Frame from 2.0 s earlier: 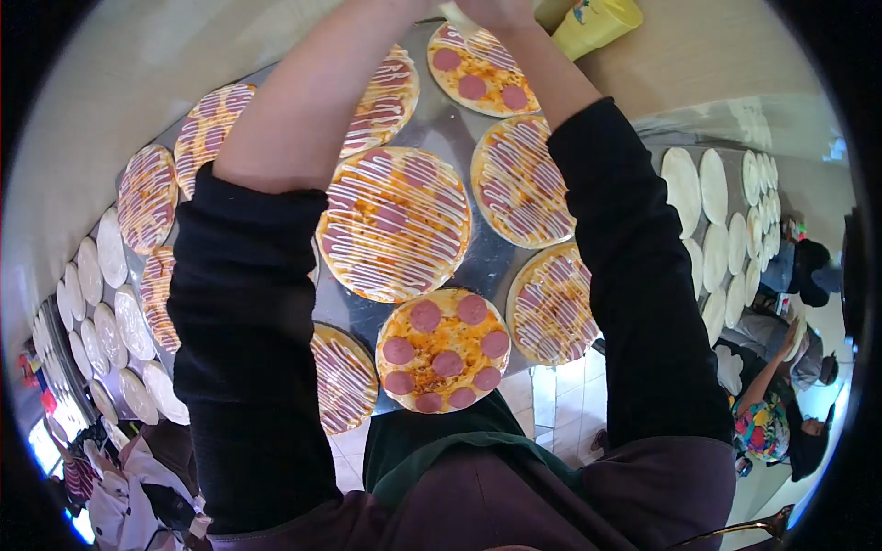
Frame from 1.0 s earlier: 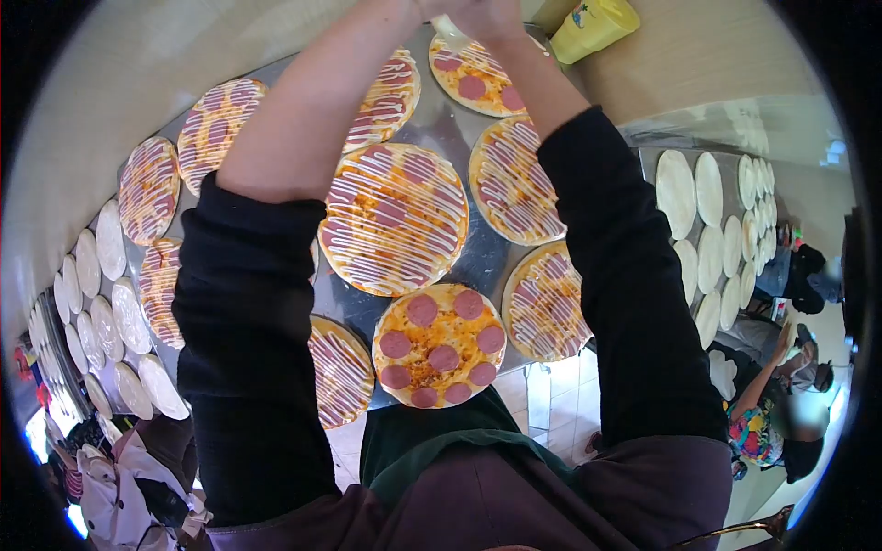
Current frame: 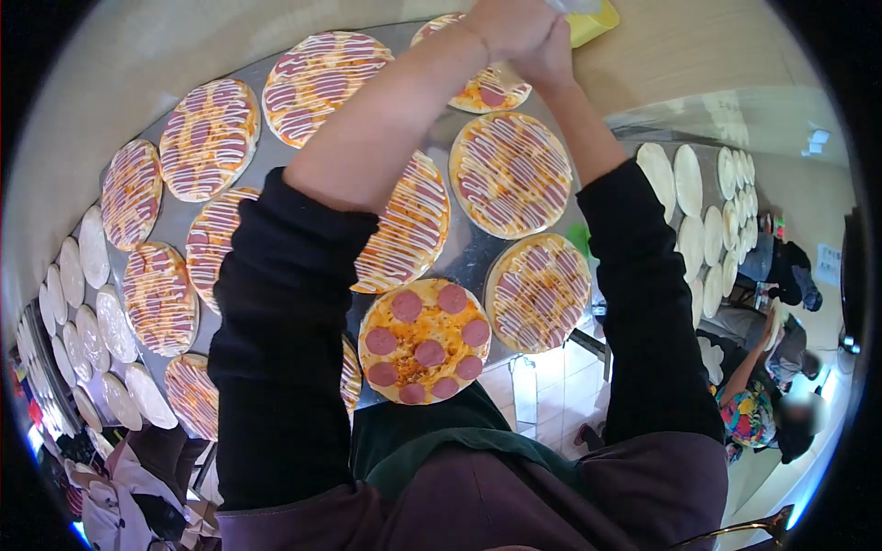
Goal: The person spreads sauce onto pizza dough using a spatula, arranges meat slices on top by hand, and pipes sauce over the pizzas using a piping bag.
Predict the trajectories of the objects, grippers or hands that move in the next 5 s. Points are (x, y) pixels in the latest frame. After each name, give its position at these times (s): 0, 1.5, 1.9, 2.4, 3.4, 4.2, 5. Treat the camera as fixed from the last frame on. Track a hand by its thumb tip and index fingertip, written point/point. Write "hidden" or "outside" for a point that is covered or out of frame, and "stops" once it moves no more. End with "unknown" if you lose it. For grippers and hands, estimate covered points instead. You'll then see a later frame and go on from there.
clear piping bag of white sauce: (565, 11) (558, 15) (449, 52) (473, 64) (567, 262) (468, 264) (478, 279)
left hand: outside outside outside outside/(527, 5) (654, 191)/(634, 230) (504, 266)/(499, 282) (512, 288)/(501, 297)
right hand: (485, 22)/outside outside (437, 13)/outside (458, 21)/outside (524, 236)/(524, 220) (432, 294)/(436, 292) (438, 310)/(440, 296)

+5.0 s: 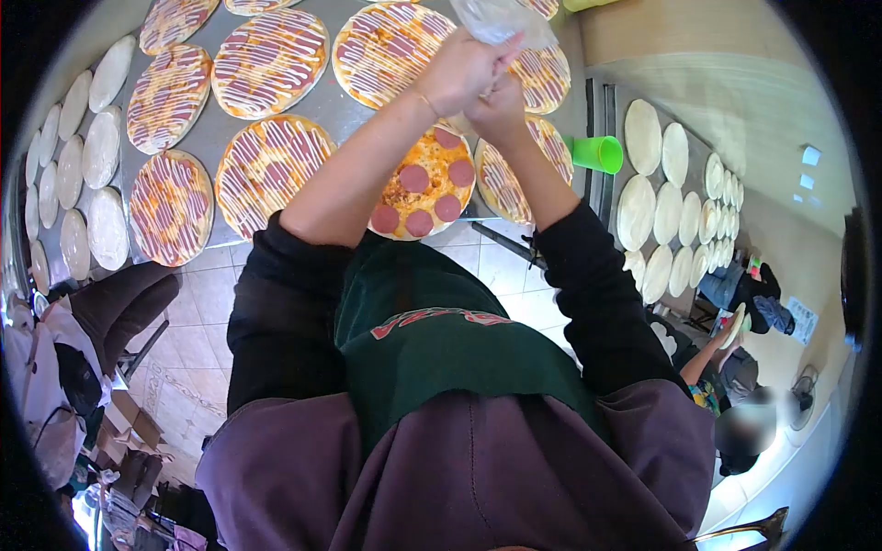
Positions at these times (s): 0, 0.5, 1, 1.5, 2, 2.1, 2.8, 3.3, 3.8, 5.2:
clear piping bag of white sauce: (496, 48) (438, 47) (488, 54) (499, 71) (402, 73) (408, 72) (387, 80) (468, 79) (457, 79) (363, 107)
left hand: (525, 33)/(514, 49) (474, 10)/(467, 32) (521, 39)/(508, 54) (528, 62)/(519, 73) (419, 22)/(424, 20) (423, 27)/(421, 31) (412, 19)/(420, 21) (495, 67)/(489, 77) (482, 69)/(475, 75) (377, 39)/(389, 50)
right hand: (449, 89)/(454, 80) (408, 71)/(413, 68) (438, 94)/(445, 83) (452, 113)/(459, 104) (374, 78)/(384, 70) (378, 82)/(388, 75) (364, 86)/(369, 78) (429, 124)/(435, 109) (416, 125)/(422, 116) (337, 114)/(347, 108)

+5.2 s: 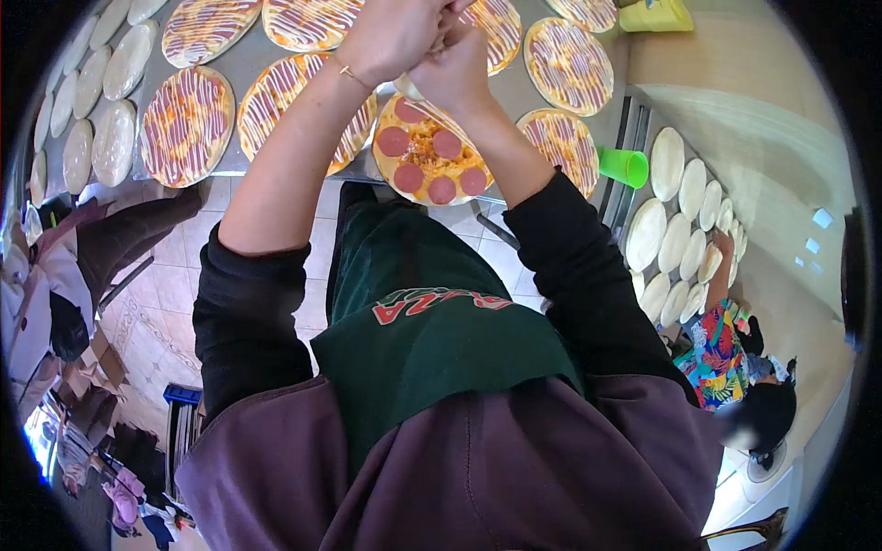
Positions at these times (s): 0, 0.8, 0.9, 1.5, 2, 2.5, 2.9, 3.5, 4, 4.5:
clear piping bag of white sauce: (430, 48) (424, 57) (444, 47) (461, 53) (541, 101) (428, 63) (527, 102) (506, 98) (420, 76) (489, 94)
left hand: outside/(473, 2) outside/(467, 16) (470, 10)/(474, 28) (490, 29)/(490, 34) (565, 109)/(570, 99) (454, 14)/(452, 36) (551, 119)/(557, 98) (524, 102)/(536, 88) (441, 29)/(446, 47) (501, 115)/(517, 96)
right hand: (399, 51)/(410, 49) (391, 67)/(407, 68) (404, 79)/(420, 78) (412, 84)/(425, 79) (481, 143)/(492, 142) (385, 86)/(395, 85) (464, 143)/(476, 142) (447, 141)/(461, 143) (377, 104)/(387, 96) (433, 147)/(449, 144)

